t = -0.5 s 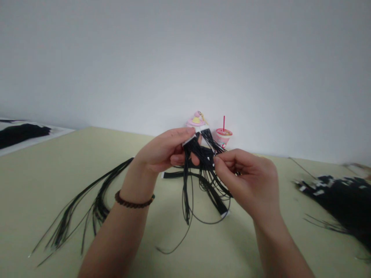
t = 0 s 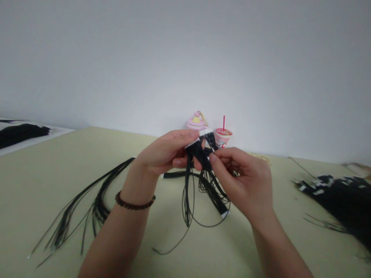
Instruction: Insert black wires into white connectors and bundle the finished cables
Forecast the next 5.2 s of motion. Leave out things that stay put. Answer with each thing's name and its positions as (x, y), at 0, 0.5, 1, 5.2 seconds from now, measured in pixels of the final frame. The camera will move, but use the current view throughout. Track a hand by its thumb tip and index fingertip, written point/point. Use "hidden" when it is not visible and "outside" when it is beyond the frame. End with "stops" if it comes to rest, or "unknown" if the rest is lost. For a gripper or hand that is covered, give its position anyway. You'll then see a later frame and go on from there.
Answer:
black cable with white connectors: (202, 176) (202, 176) (202, 177) (196, 149)
left hand: (205, 136)/(205, 149) (206, 135)/(204, 151) (207, 139)/(205, 155) (185, 117)/(185, 128)

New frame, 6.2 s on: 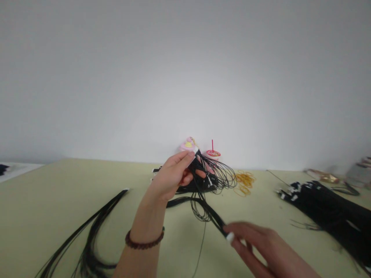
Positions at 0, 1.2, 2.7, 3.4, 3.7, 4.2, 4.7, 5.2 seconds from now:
black cable with white connectors: (209, 178) (209, 186) (225, 200) (226, 200) (226, 199) (226, 201) (225, 203) (219, 223)
left hand: (199, 152)/(198, 161) (201, 158)/(202, 168) (220, 168)/(220, 183) (220, 167)/(220, 182) (221, 167)/(221, 181) (220, 168)/(219, 181) (226, 173)/(222, 187) (229, 184)/(222, 193)
right hand: (230, 239)/(222, 227) (300, 160)/(290, 161) (229, 187)/(230, 198) (231, 185)/(232, 195) (230, 184)/(230, 195) (230, 181)/(231, 193) (228, 181)/(226, 190) (227, 187)/(220, 184)

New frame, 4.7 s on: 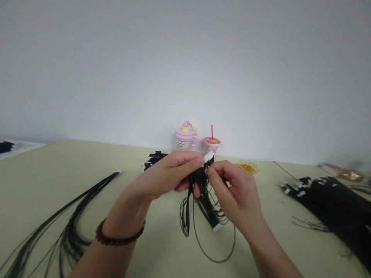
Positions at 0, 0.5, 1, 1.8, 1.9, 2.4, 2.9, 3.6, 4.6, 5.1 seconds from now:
black cable with white connectors: (203, 197) (193, 217) (203, 205) (229, 196) (228, 199) (219, 197) (228, 223) (217, 164) (182, 195) (182, 195)
left hand: (208, 160)/(203, 177) (213, 175)/(205, 184) (191, 154)/(188, 164) (225, 182)/(213, 181) (223, 181)/(207, 181) (208, 165)/(215, 162) (208, 174)/(215, 165) (162, 144)/(161, 146) (169, 186)/(171, 177) (169, 179)/(169, 176)
right hand: (211, 171)/(208, 181) (212, 177)/(204, 174) (229, 163)/(226, 163) (227, 162)/(224, 158) (228, 164)/(225, 159) (211, 168)/(213, 155) (245, 152)/(240, 155) (272, 154)/(272, 151) (195, 173)/(198, 173) (194, 178)/(196, 176)

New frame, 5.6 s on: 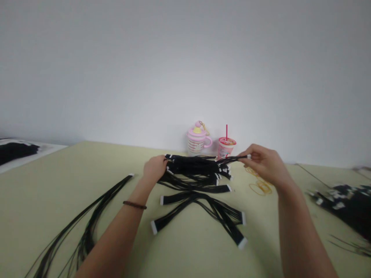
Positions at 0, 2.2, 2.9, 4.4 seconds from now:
black cable with white connectors: (206, 163) (286, 143) hidden (257, 172)
black cable with white connectors: hidden (205, 179) (213, 158) (202, 255)
left hand: (166, 160)/(166, 163) (192, 189)/(191, 178) (201, 169)/(197, 171) (199, 186)/(201, 181)
right hand: (240, 160)/(242, 160) (335, 143)/(354, 155) unknown

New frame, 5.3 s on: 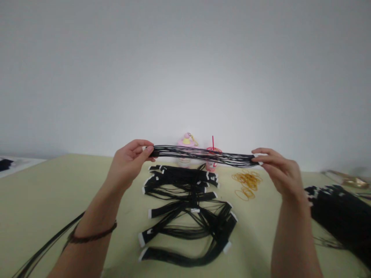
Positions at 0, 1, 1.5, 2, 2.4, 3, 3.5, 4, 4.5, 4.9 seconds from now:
black cable with white connectors: (203, 155) (197, 162) (194, 154) (191, 157) (200, 214) (194, 222) (195, 222) (196, 221) (196, 213) hidden
black cable with white connectors: (187, 260) (187, 260) (187, 260) (187, 260) (187, 260) (192, 264) (192, 243) (193, 244) (192, 231) (190, 227)
black cable with white connectors: (181, 195) (181, 195) (181, 195) (181, 195) (181, 195) (181, 195) (181, 195) (177, 196) (220, 183) (252, 161)
left hand: (156, 148)/(153, 146) (148, 154)/(146, 154) (128, 141)/(130, 150) (125, 143)/(126, 150) (158, 218)/(157, 217) (160, 276)/(167, 238) (142, 231)/(155, 215) (157, 235)/(167, 209) (156, 214)/(164, 202) (190, 219)/(186, 188)
right hand: (258, 163)/(254, 160) (247, 169)/(245, 159) (254, 163)/(256, 160) (256, 164)/(258, 159) (244, 200)/(242, 197) (232, 224)/(226, 210) (241, 225)/(237, 226) (216, 201)/(208, 194) (260, 168)/(256, 170) (304, 152)/(301, 147)

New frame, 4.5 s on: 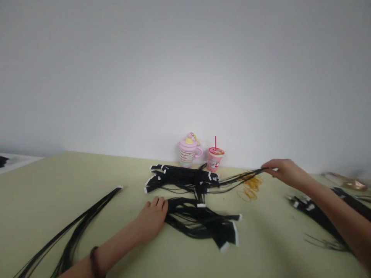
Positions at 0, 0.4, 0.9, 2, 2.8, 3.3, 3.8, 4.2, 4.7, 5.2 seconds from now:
black cable with white connectors: (196, 232) (195, 228) (194, 223) stops
black cable with white connectors: (226, 185) (267, 164) (256, 182) (222, 207) stops
black cable with white connectors: (200, 185) (200, 185) (205, 187) (204, 169) (211, 175) (215, 171) (212, 167) (209, 173) (216, 184) (226, 210)
left hand: (160, 215)/(167, 203) (196, 221)/(191, 189) (206, 188)/(202, 193) (184, 172)/(186, 172) (161, 175)/(154, 180) (160, 155)/(154, 166) (155, 150)/(152, 158) (154, 150)/(152, 157) (159, 163)/(159, 172) (174, 167)/(171, 155)
right hand: (265, 169)/(261, 172) (316, 156)/(313, 151) (297, 179)/(290, 174) (236, 172)/(226, 168) (258, 183)/(255, 180) (264, 185)/(262, 185) (262, 181)/(256, 180) (249, 181)/(246, 184) (254, 175)/(250, 178) (256, 179)/(253, 179)

